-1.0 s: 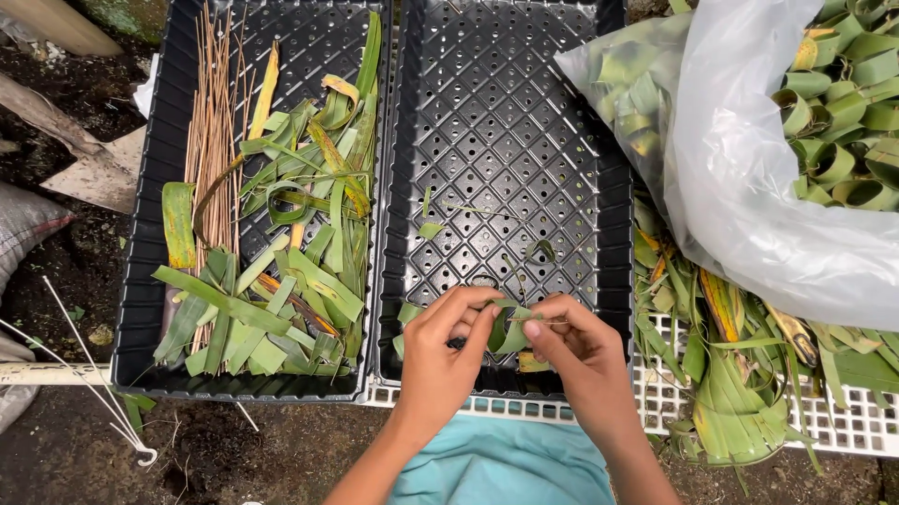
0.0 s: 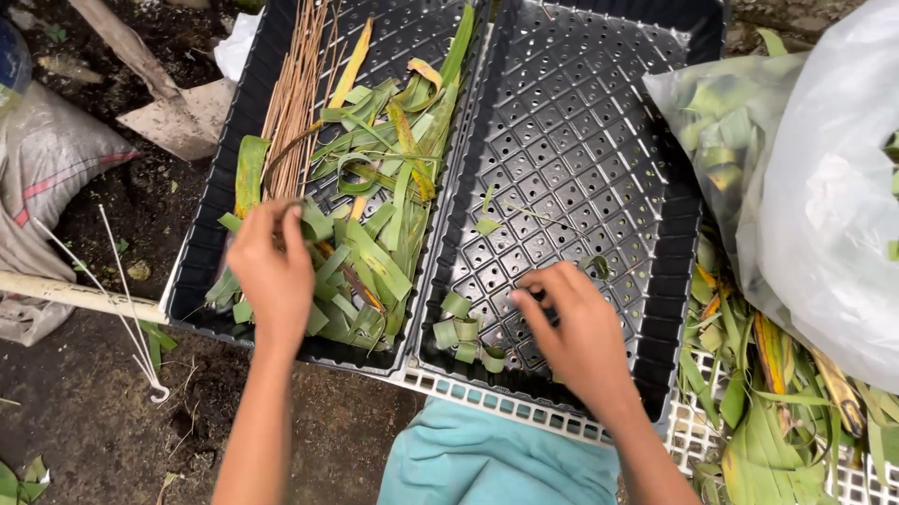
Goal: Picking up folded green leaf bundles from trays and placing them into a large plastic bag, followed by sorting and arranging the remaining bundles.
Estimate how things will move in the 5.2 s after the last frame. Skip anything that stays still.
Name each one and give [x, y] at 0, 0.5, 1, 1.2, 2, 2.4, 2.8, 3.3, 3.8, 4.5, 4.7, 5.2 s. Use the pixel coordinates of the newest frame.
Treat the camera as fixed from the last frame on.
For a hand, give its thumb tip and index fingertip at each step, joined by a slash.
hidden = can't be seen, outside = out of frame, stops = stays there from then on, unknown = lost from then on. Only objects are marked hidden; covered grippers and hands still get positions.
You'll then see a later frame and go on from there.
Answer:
wide green leaf roll: [312, 222] [313, 190] stops
green leaf roll: [535, 297] [537, 293] [557, 332] [591, 336] hidden hidden hidden hidden hidden hidden hidden hidden
small dark green leaf roll: [596, 267] [596, 267] [596, 267] [596, 267] hidden hidden [539, 300] [546, 320] [588, 318] [577, 314] [581, 316] [589, 322]
left hand: [295, 212]/[300, 205] [457, 265]/[469, 250] [571, 353]/[577, 315] [596, 361]/[606, 312] [801, 253]/[840, 217] [561, 286]/[583, 247] [523, 300]/[530, 270] [541, 321]/[545, 291] [584, 320]/[589, 290] [576, 325]/[575, 298] [580, 338]/[578, 300] [585, 331]/[588, 307]
right hand: [514, 296]/[520, 288] [537, 311]/[536, 280] [565, 339]/[565, 317] [591, 348]/[603, 325] outside [588, 283]/[598, 246] [534, 324]/[530, 281] [543, 336]/[539, 307] [594, 339]/[594, 305] [591, 330]/[595, 327] [592, 332]/[592, 333] [599, 337]/[596, 342]

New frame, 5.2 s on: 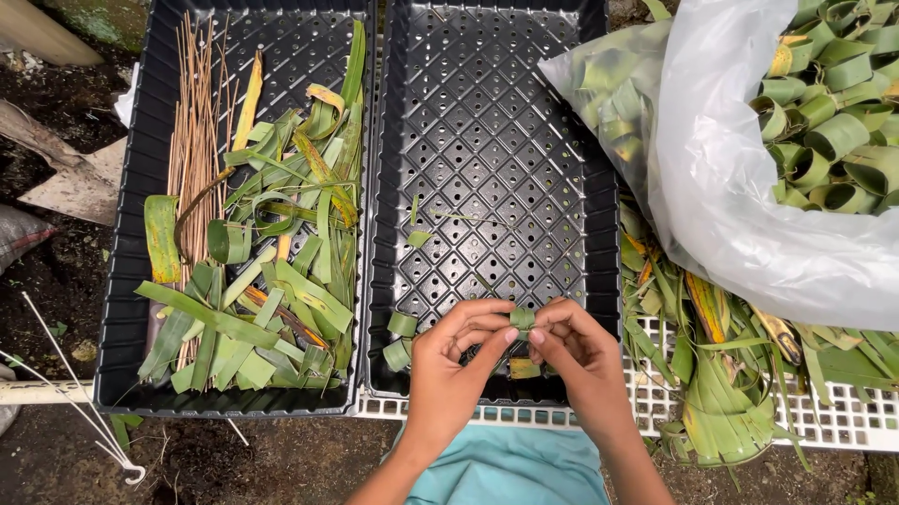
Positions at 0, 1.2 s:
small dark green leaf roll: [521, 321] [420, 301]
left hand: [515, 333]/[513, 309] [426, 321]/[421, 291]
right hand: [534, 333]/[532, 339] [501, 333]/[497, 337]

